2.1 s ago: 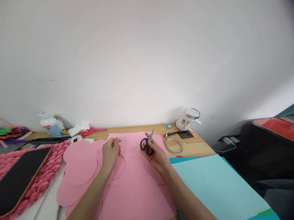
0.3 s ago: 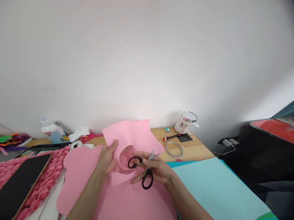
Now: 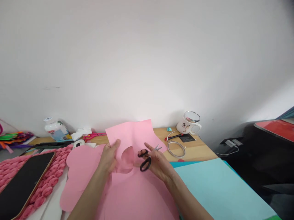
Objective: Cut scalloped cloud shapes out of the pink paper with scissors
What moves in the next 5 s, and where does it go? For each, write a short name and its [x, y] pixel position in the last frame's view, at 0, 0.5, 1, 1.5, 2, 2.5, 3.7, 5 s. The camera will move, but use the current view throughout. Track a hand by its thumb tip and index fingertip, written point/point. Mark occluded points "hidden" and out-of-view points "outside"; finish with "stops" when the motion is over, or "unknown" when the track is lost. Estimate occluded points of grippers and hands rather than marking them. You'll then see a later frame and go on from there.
black-handled scissors: [148, 156] [148, 150] [141, 165] [140, 167] [145, 160] [144, 161] [146, 157] [148, 156]
pink paper sheet with cutout: [134, 142] [135, 145] [134, 141] [135, 141] [140, 136] [139, 137] stops
left hand: [121, 140]/[123, 138] [120, 141]/[120, 141] [124, 140]/[123, 142] [128, 143]/[128, 144] [131, 145]/[131, 147] [130, 144]/[129, 149] [135, 148]/[134, 139] [137, 150]/[138, 147]
right hand: [148, 154]/[147, 145] [146, 149]/[145, 145] [143, 165]/[132, 168] [142, 167]/[133, 172] [138, 162]/[137, 159] [136, 166]/[136, 161] [137, 160]/[142, 155] [139, 157]/[144, 159]

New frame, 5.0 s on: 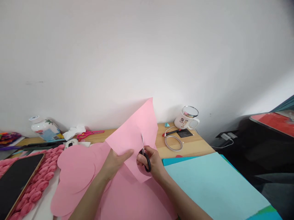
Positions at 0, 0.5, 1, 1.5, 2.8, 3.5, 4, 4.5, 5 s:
black-handled scissors: [145, 154] [146, 154] [145, 153] [154, 153] [144, 155] stops
left hand: [133, 149]/[135, 145] [135, 151]/[136, 149] [132, 148]/[135, 149] [120, 143]/[122, 141] [128, 149]/[131, 143] [127, 149]/[131, 143] [127, 149]/[131, 143] [128, 148]/[130, 140] [127, 148]/[128, 138]
right hand: [135, 156]/[141, 158] [136, 155]/[140, 161] [137, 154]/[142, 163] [158, 154]/[141, 149] [139, 156]/[137, 156] [138, 156]/[139, 157] [137, 155]/[140, 158] stops

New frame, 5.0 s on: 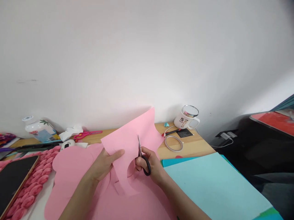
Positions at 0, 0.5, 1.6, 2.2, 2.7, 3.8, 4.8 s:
black-handled scissors: [142, 156] [141, 156] [143, 157] [143, 156] [143, 156] [140, 162] [136, 170]
pink paper sheet with cutout: [132, 138] [131, 139] [132, 142] [131, 141] [131, 141] [130, 142] [137, 145]
left hand: [125, 149]/[126, 138] [124, 149]/[125, 137] [124, 152]/[127, 141] [124, 152]/[128, 144] [124, 151]/[128, 145] [130, 157]/[129, 159] [126, 146]/[126, 160]
right hand: [135, 159]/[138, 160] [135, 160]/[138, 160] [137, 162]/[138, 158] [136, 160]/[138, 160] [137, 162]/[139, 160] [129, 164]/[135, 160] [137, 170]/[129, 175]

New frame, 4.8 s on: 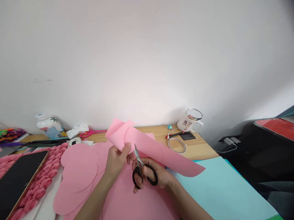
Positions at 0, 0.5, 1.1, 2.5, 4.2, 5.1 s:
black-handled scissors: [142, 168] [138, 168] [137, 168] [144, 158] [139, 164] [144, 160]
pink paper sheet with cutout: [142, 144] [135, 141] [130, 138] [126, 140] hidden [131, 135]
left hand: [132, 145]/[132, 158] [126, 142]/[126, 153] [125, 142]/[123, 158] [123, 142]/[121, 143] unknown
right hand: [143, 168]/[135, 172] [134, 176]/[132, 169] [128, 176]/[133, 151] [143, 155]/[138, 159] [128, 174]/[132, 165] [140, 165]/[135, 160]

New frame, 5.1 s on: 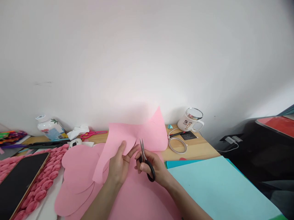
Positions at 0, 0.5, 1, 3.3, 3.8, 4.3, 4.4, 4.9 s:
pink paper sheet with cutout: [131, 135] [133, 137] stops
left hand: [127, 141]/[128, 141] [130, 143]/[136, 145] [134, 150]/[137, 151] [131, 154]/[135, 149] [130, 151]/[134, 148] [130, 153]/[132, 150] [130, 153]/[133, 151] [131, 151]/[135, 156]
right hand: [140, 166]/[136, 160] [139, 169]/[138, 163] [144, 164]/[144, 163] stops

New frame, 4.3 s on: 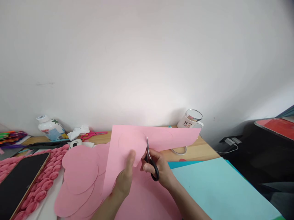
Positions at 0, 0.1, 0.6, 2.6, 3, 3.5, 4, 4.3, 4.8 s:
pink paper sheet with cutout: [135, 139] [135, 139] [135, 139] [129, 140] stops
left hand: [130, 154]/[133, 151] [131, 154]/[133, 152] [132, 152]/[135, 157] [133, 152]/[138, 162] [131, 152]/[133, 149] [132, 153]/[130, 148] [132, 152]/[133, 151] stops

